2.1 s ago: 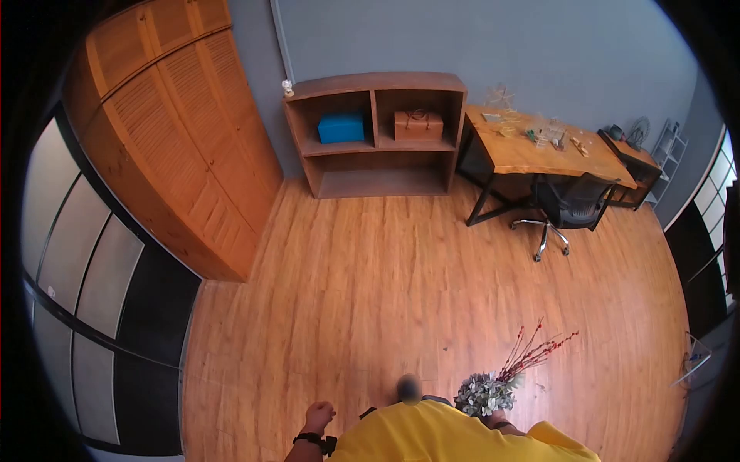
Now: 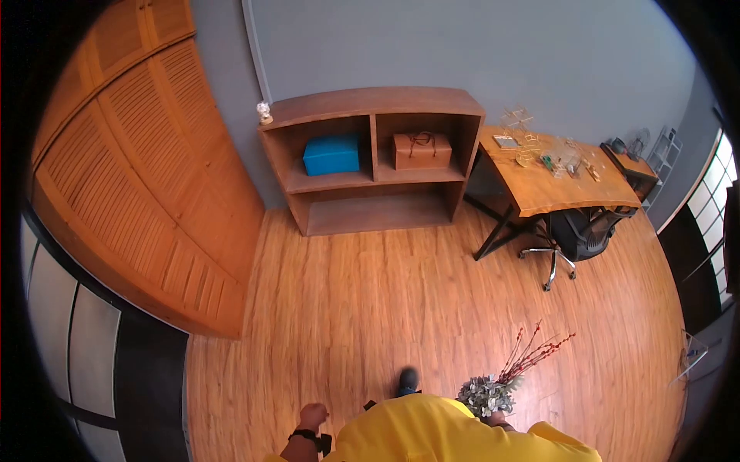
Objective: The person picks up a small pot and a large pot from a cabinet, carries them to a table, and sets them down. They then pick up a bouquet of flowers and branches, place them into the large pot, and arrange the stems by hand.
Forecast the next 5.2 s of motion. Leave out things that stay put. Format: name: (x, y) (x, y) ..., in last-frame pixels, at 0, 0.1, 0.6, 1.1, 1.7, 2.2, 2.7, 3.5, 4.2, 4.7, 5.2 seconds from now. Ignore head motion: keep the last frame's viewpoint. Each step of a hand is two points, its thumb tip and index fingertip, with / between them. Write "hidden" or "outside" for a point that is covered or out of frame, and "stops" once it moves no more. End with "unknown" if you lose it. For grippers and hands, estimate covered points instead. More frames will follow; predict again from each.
gray pot with flowers and red berry branches: (487, 397) (486, 393) (485, 345) (410, 286) (377, 262) (384, 257) (380, 244) (365, 238) (373, 236) (372, 229) (369, 225)
left hand: (325, 407)/(327, 410) (325, 391)/(328, 392) (358, 343)/(358, 345) (374, 276)/(380, 276) (351, 262)/(359, 257) (349, 255)/(358, 250) (348, 242)/(355, 236) (332, 231)/(337, 224) (325, 253)/(329, 239) (360, 235)/(361, 220) (329, 233)/(334, 223)
right hand: (476, 415)/(479, 410) (475, 413)/(479, 405) (493, 344)/(491, 340) (418, 280)/(416, 271) (379, 252)/(376, 245) (385, 249)/(385, 241) (388, 242)/(388, 225) (388, 235)/(379, 221) (389, 238)/(376, 221) (383, 205)/(375, 212) (383, 204)/(365, 195)

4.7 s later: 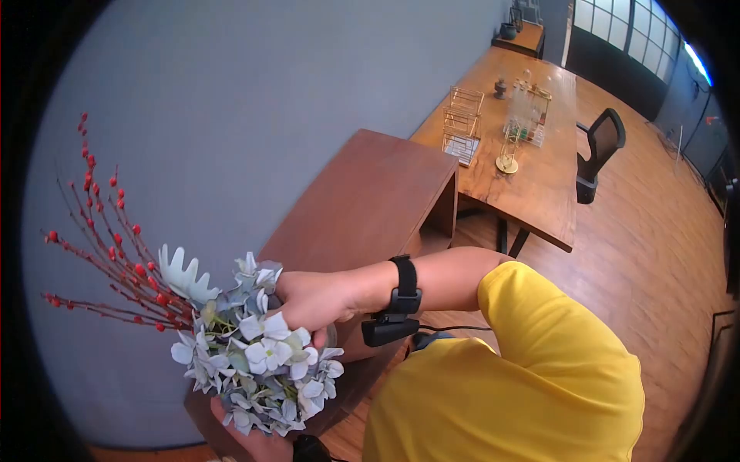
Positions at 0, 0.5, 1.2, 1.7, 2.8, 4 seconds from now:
gray pot with flowers and red berry branches: (264, 352) (248, 358) (251, 350) (253, 346) (277, 342) (268, 322)
left hand: (255, 366)/(249, 344) (217, 382)/(215, 369) (224, 372)/(223, 357) (229, 371)/(227, 357) (289, 381)/(269, 350) (296, 367)/(277, 342)
right hand: (253, 321)/(258, 327) (238, 330)/(229, 318) (248, 322)/(240, 315) (251, 319)/(241, 311) (312, 361)/(273, 292) (304, 348)/(268, 292)

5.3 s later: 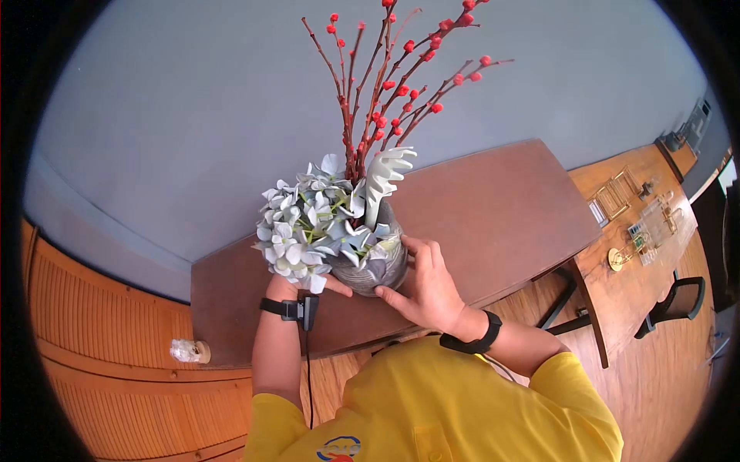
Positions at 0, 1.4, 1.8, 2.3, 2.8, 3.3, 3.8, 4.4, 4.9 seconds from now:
gray pot with flowers and red berry branches: (364, 245) (364, 240) (361, 247) (360, 244) (353, 204) (354, 200) (355, 201) (360, 199) (365, 199)
left hand: (359, 293)/(354, 240) (384, 284)/(341, 246) (382, 287)/(335, 242) (379, 286)/(348, 239) (373, 250)/(339, 199) (370, 237)/(334, 193) (368, 237)/(334, 193) (370, 237)/(340, 193) (347, 270)/(316, 238)
right hand: (387, 290)/(411, 237) (397, 178)/(405, 147) (411, 251)/(419, 204) (382, 288)/(395, 209) (373, 245)/(387, 178) (372, 233)/(384, 173) (370, 230)/(381, 170) (373, 231)/(384, 176) (446, 262)/(447, 223)

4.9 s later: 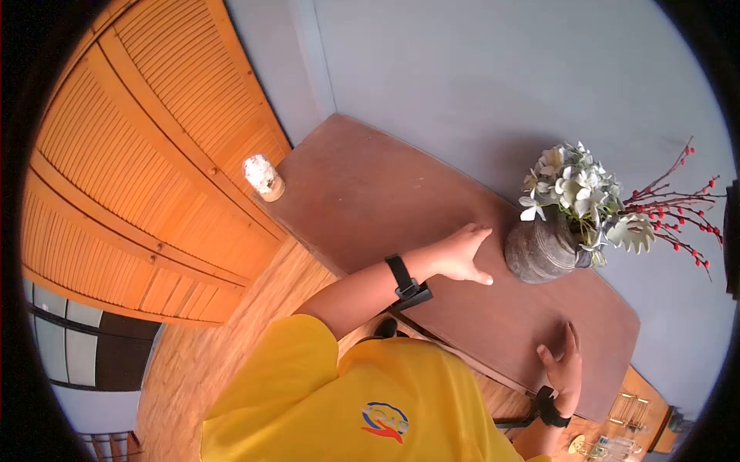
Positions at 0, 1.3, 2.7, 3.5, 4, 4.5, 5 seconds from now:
left hand: (489, 279)/(489, 225) (284, 190)/(266, 184) (417, 246)/(405, 207) (549, 285)/(552, 218) stops
right hand: (543, 348)/(569, 323) (536, 350)/(564, 324) (555, 268)/(591, 226) (556, 269)/(593, 234) stops

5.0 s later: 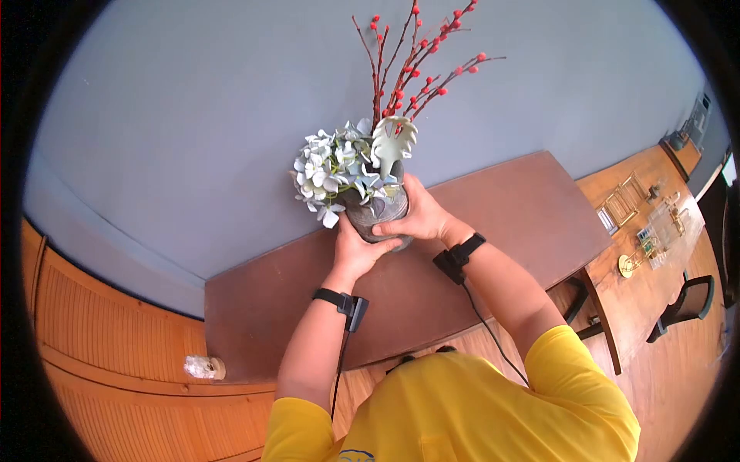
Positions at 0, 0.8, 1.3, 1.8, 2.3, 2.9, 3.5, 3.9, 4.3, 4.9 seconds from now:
left hand: (397, 242)/(352, 202) (391, 249)/(356, 219) (397, 245)/(348, 209) (406, 226)/(358, 195) (402, 228)/(365, 197) (404, 231)/(360, 197) (396, 296)/(354, 265) (393, 341)/(371, 311) stops
right hand: (380, 232)/(388, 174) (466, 279)/(471, 236) (485, 295)/(490, 254) (486, 299)/(493, 256) (486, 299)/(494, 256) (486, 300)/(494, 259) (506, 297)/(515, 266) (498, 300)/(504, 270) stops

